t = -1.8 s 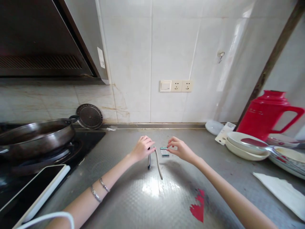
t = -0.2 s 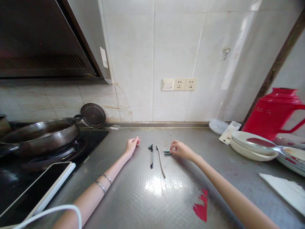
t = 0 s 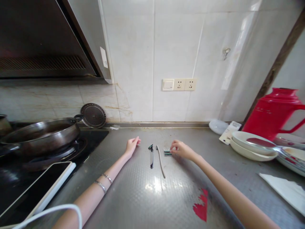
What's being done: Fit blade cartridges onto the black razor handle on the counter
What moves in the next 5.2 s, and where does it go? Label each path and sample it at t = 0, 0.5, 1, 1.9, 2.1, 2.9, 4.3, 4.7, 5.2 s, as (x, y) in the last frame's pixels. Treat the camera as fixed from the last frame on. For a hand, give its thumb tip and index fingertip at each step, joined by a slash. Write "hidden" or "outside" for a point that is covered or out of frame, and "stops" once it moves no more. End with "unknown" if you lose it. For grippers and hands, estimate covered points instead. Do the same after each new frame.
green razor blade cartridge: (167, 152) (167, 151) (167, 151) (166, 151) (166, 148) (164, 146) (167, 152) (167, 152) hidden
left hand: (139, 137)/(141, 141) (139, 138)/(141, 141) (139, 138)/(141, 142) (139, 138)/(141, 142) (145, 138)/(146, 142) (163, 147)/(162, 150) (154, 145)/(153, 150) (154, 155)/(149, 158) (153, 163)/(151, 163)
right hand: (171, 151)/(171, 151) (170, 150)/(168, 151) (168, 152)/(167, 153) (169, 151)/(168, 153) (169, 148)/(168, 150) (167, 144)/(165, 144) (169, 150)/(168, 152) (170, 146)/(169, 148) (167, 151)/(166, 153)

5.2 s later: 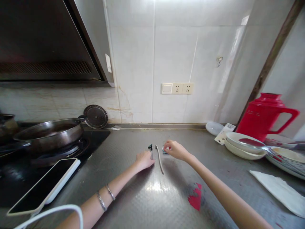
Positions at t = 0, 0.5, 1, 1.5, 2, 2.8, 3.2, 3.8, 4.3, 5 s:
black razor handle: (152, 153) (162, 147) (193, 146) (201, 150) (204, 155) stops
beige toothbrush: (160, 160) (160, 160) (160, 160) (160, 156) (177, 151) (218, 154) (216, 157) (217, 160) stops
clear plastic cartridge case: (165, 151) (165, 151) (165, 151) (165, 151) (165, 151) (165, 151) (165, 150) (166, 149) (194, 156) (217, 152)
left hand: (153, 160)/(150, 161) (162, 157)/(161, 157) (164, 159)/(160, 160) (161, 161)/(159, 161) (174, 157)/(171, 158) (166, 149)/(164, 148) (163, 153)/(164, 146) (164, 152)/(165, 146) (190, 163)/(191, 148) (166, 154)/(167, 146)
right hand: (165, 149)/(164, 151) (162, 147)/(163, 151) (193, 150)/(193, 151) (202, 155)/(204, 159) (180, 148)/(182, 154) (212, 149)/(212, 154) (211, 155)/(212, 157) unknown

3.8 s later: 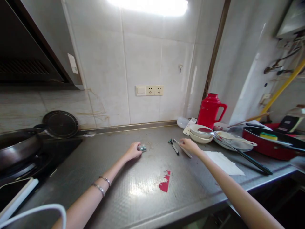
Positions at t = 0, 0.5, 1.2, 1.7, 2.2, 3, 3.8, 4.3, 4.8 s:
clear plastic cartridge case: (142, 148) (163, 149) (183, 143) (186, 145) (186, 145) hidden hidden (186, 146) (185, 146)
left hand: (141, 152)/(142, 145) (161, 156)/(162, 143) (142, 152)/(143, 145) (134, 154)/(136, 149) (119, 152)/(122, 148) (109, 154)/(110, 153) (109, 150)/(110, 148) (115, 147)/(117, 146) (107, 153)/(107, 150)

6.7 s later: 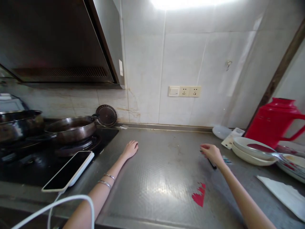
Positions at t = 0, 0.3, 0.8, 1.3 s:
black razor handle: (212, 163) (212, 163) (209, 156) (183, 141)
left hand: (137, 145)/(138, 143) (137, 145)/(138, 143) (138, 146)/(140, 144) (165, 138)/(165, 143)
right hand: (202, 149)/(200, 147) (214, 158)/(212, 156) (211, 161)/(211, 164) (185, 146)/(183, 145)

